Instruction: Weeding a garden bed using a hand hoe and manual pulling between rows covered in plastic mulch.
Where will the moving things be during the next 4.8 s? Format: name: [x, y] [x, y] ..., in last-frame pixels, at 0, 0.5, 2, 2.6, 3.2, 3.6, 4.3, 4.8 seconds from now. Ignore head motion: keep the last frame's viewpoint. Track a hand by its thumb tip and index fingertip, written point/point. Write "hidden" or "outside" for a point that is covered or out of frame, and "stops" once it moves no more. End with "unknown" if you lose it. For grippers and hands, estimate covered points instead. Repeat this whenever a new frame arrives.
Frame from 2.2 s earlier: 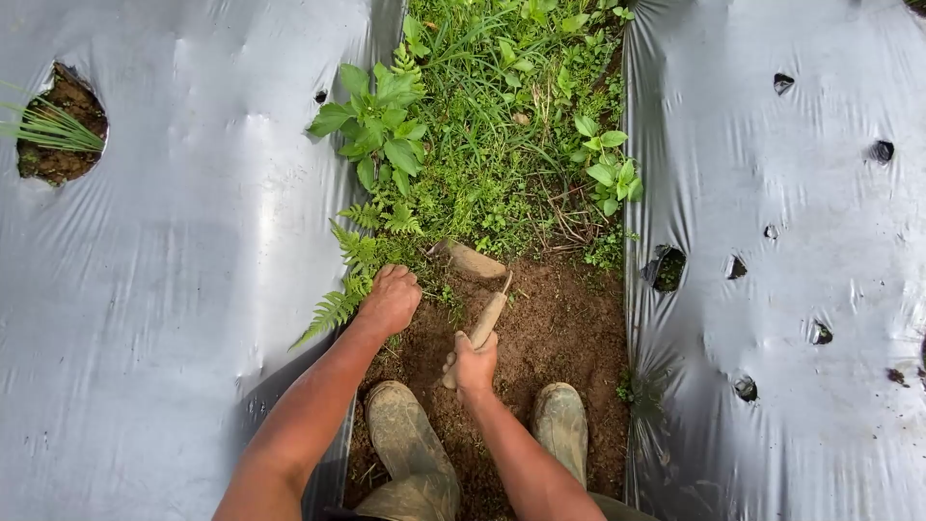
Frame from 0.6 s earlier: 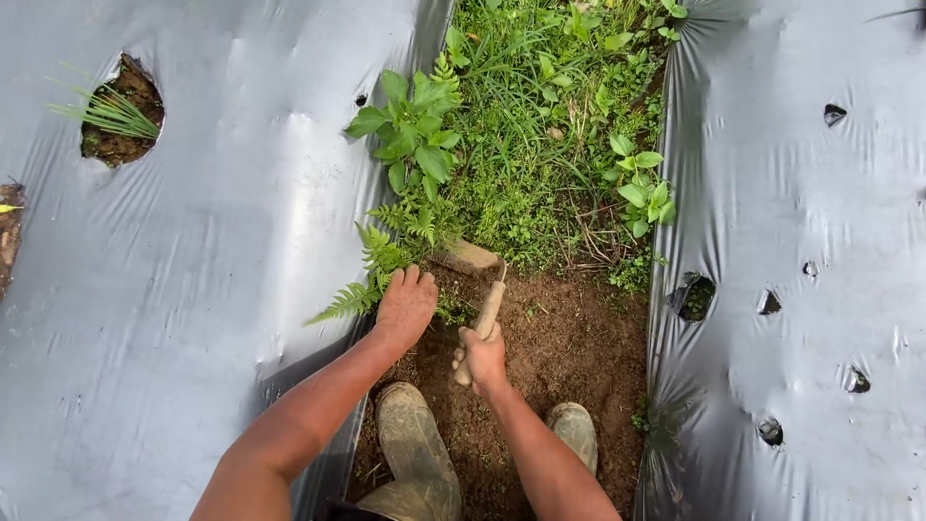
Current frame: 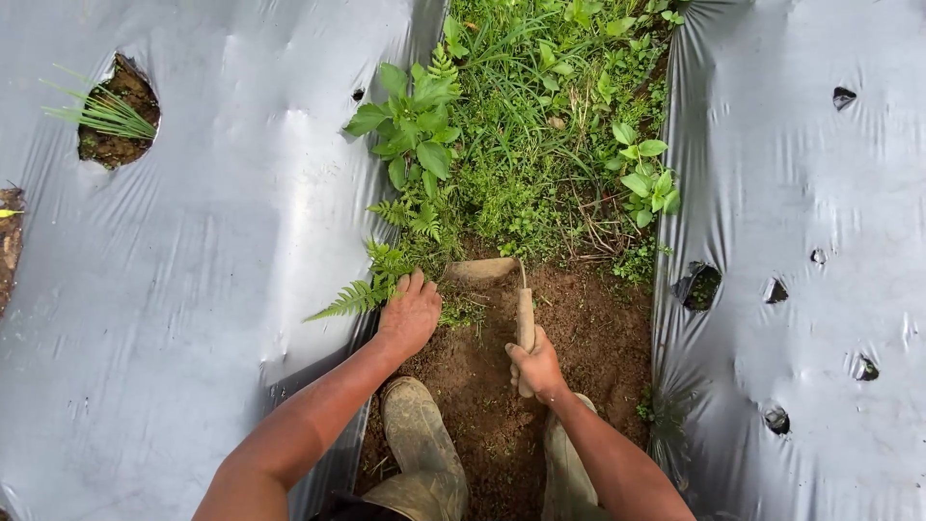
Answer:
hand hoe with wooden handle: [524, 300] [542, 262] [520, 263] [496, 286] [516, 272] [531, 274] [513, 283] [523, 278]
clump of weeds with fern fronds: [373, 288] [366, 294] [377, 306] [399, 314] [396, 303] [415, 313] [416, 320] [438, 337]
left hand: [432, 313]/[428, 304] [433, 298]/[424, 255] [424, 303]/[427, 295] [431, 328]/[435, 325] [414, 323]/[416, 290] [421, 326]/[420, 308] [419, 340]/[425, 314] [433, 363]/[441, 342]
right hand: [510, 346]/[516, 339] [502, 295]/[516, 289] [495, 303]/[505, 295] [496, 335]/[502, 323] [490, 315]/[503, 305] [498, 312]/[510, 303] [481, 322]/[498, 314] [493, 320]/[506, 314]

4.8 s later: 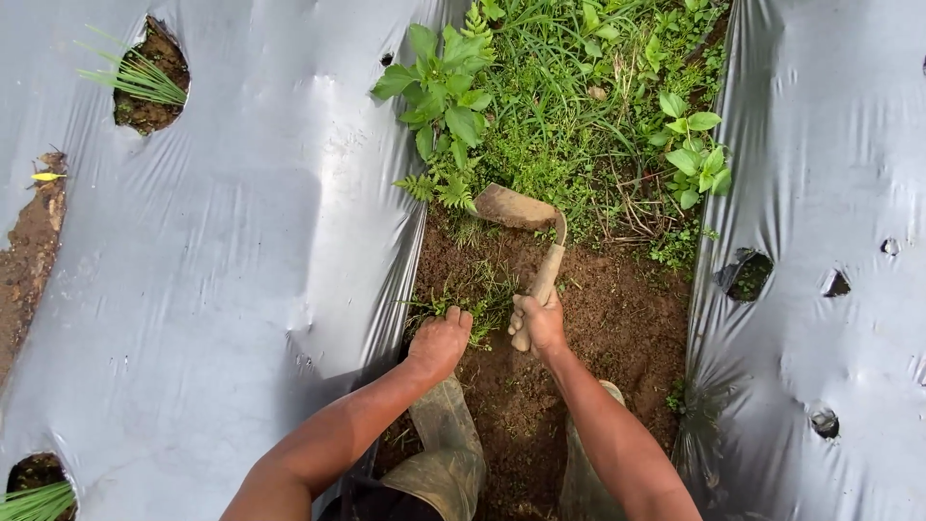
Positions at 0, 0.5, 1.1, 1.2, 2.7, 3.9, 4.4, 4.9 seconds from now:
hand hoe with wooden handle: [551, 256] [527, 267] [569, 265] [572, 258] [672, 273] [653, 281] stops
clump of weeds with fern fronds: [460, 313] [468, 343] [496, 344] stops
left hand: [454, 338]/[463, 318] [474, 374]/[486, 358] [424, 290]/[421, 293] [429, 291]/[424, 295] [477, 276]/[489, 265] [423, 329]/[422, 323] [428, 288]/[430, 285] [501, 280]/[504, 254]
right hand: [517, 298]/[531, 292] [509, 315]/[520, 302] [550, 309]/[562, 301] [558, 307]/[569, 299] [640, 331]/[653, 319] [629, 340]/[642, 327] [623, 340]/[636, 328] [621, 335]/[635, 325]

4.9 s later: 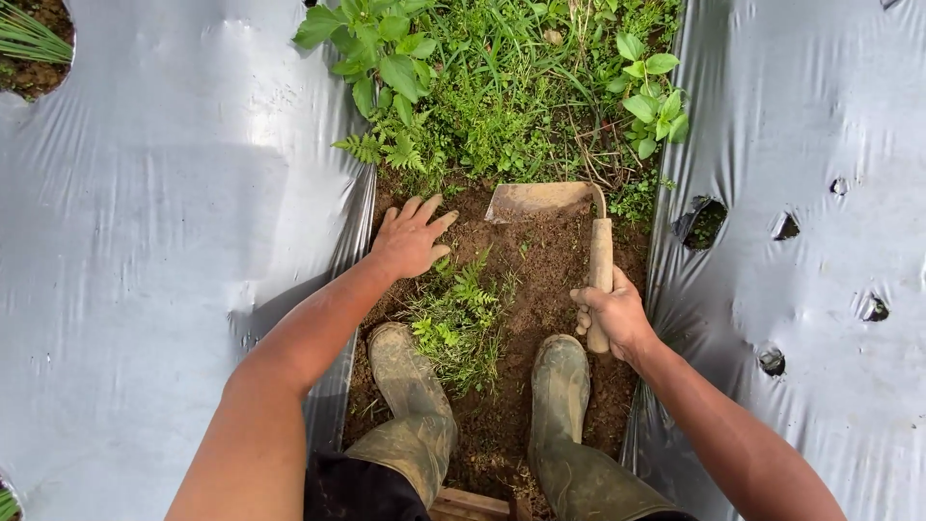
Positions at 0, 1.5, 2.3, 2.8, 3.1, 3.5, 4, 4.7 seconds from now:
hand hoe with wooden handle: [599, 234] [618, 237] [722, 188] [708, 196] [685, 187] [726, 154] [684, 165] [688, 168]
left hand: [452, 245]/[455, 217] [491, 311]/[537, 311] [579, 198]/[627, 181] [606, 201]/[605, 208] [595, 207]/[606, 195] [590, 212]/[603, 199] stops
right hand: [573, 293]/[587, 281] [581, 282]/[594, 280] [664, 226]/[680, 236] [660, 234]/[681, 245] [647, 240]/[676, 240] [673, 204]/[700, 212] [654, 218]/[673, 222] [661, 224]/[681, 227]

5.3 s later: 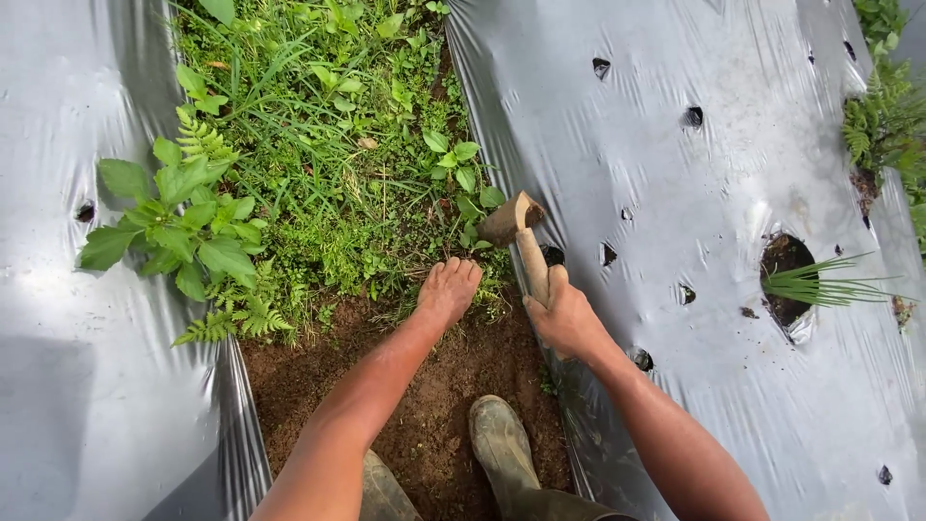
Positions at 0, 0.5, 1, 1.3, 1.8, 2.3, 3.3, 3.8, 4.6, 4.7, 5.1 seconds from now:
hand hoe with wooden handle: [527, 242] [542, 227] [533, 231] [549, 218] [534, 244] [557, 227] [534, 267] [596, 228] [592, 231] [594, 231] [586, 235]
left hand: [470, 284]/[473, 269] [468, 287]/[471, 275] [475, 288]/[473, 283] [471, 288]/[472, 281] [470, 292]/[470, 286] [474, 294]/[468, 291] [452, 384]/[443, 372] [494, 281]/[501, 241] [447, 299]/[453, 288] [458, 289]/[461, 273] [442, 312]/[457, 312]
right hand: [534, 298]/[548, 290] [544, 281]/[556, 276] [524, 287]/[534, 283] [541, 277]/[552, 272] [536, 301]/[544, 292] [550, 286]/[559, 280] [540, 326]/[543, 318] [574, 287]/[589, 281] [566, 294]/[583, 280] stops

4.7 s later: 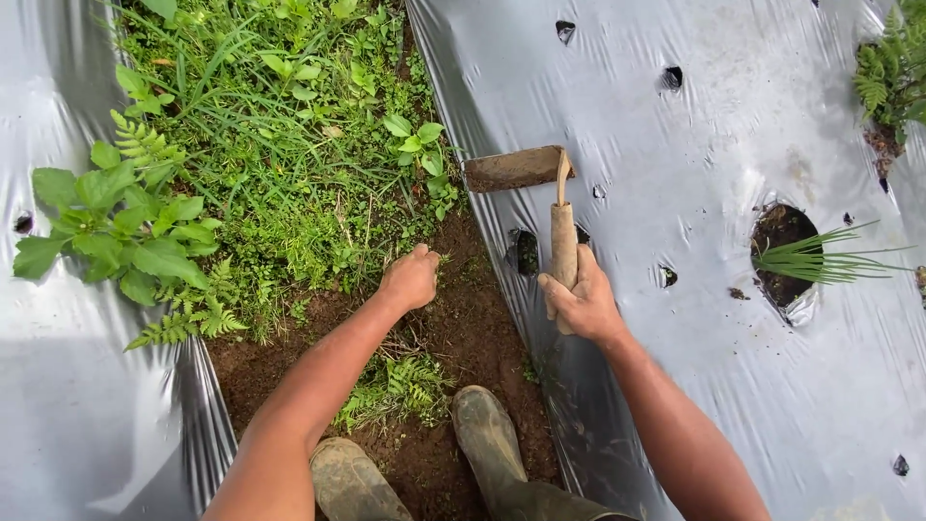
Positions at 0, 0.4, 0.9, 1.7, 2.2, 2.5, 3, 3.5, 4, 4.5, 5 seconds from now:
hand hoe with wooden handle: [560, 214] [550, 219] [544, 224] [542, 227] [539, 226] [538, 226] [470, 285] [453, 392] [446, 367] [449, 332] [431, 300]
clump of weeds with fern fronds: [396, 389] [396, 389] [384, 399] [374, 303] [384, 328] [404, 379] [354, 377] [335, 398] [330, 410] [315, 425] [313, 420]
left hand: [431, 280]/[436, 264] [415, 305]/[432, 304] [397, 431]/[436, 377] [356, 303]/[367, 255] [374, 324]/[383, 315] [399, 374]/[429, 340] [374, 355]/[372, 353] [348, 372]/[353, 366] [331, 387]/[343, 372] [331, 392]/[335, 378] [329, 391]/[328, 379]
right hand: [533, 284]/[553, 267] [537, 287]/[553, 272] [533, 294]/[552, 277] [529, 294]/[552, 282] [528, 295]/[549, 280] [531, 295]/[549, 280] [468, 337]/[476, 330] [411, 422]/[423, 420] [405, 400]/[416, 397] [405, 352]/[422, 349] [388, 329]/[414, 319]

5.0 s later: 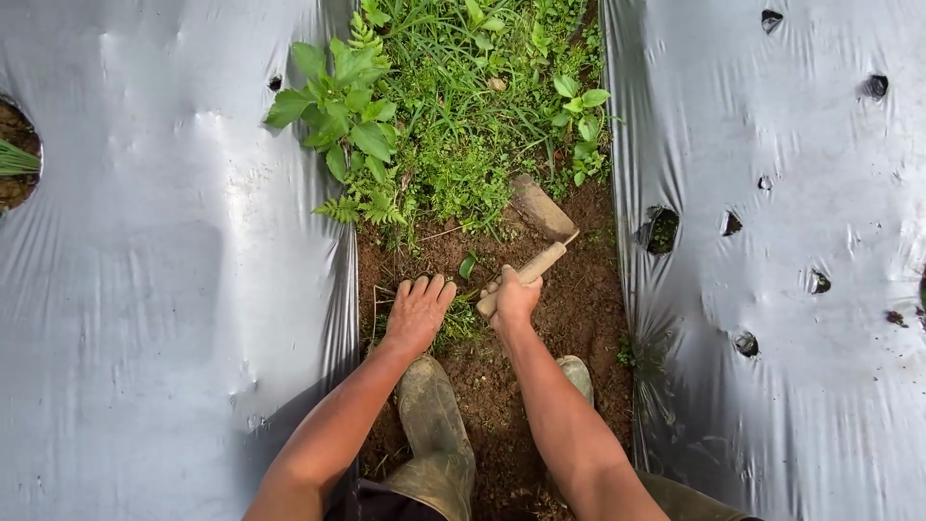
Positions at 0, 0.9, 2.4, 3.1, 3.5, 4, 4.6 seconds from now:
hand hoe with wooden handle: [550, 253] [527, 273] [515, 279] [508, 324] [493, 328] [549, 323] [553, 309]
clump of weeds with fern fronds: [438, 317] [432, 314] [431, 314] [429, 326] [444, 331] [444, 339] [445, 349]
left hand: [446, 304]/[448, 293] [433, 296]/[435, 290] [429, 301]/[433, 289] [417, 309]/[436, 284] [433, 319]/[467, 288] [446, 325]/[468, 294] [448, 345]/[478, 330]
right hand: [505, 268]/[526, 269] [489, 302]/[497, 300] [478, 307]/[488, 305] [486, 364]/[493, 362] [470, 370]/[483, 366] [511, 349]/[521, 348] [521, 336]/[529, 335]

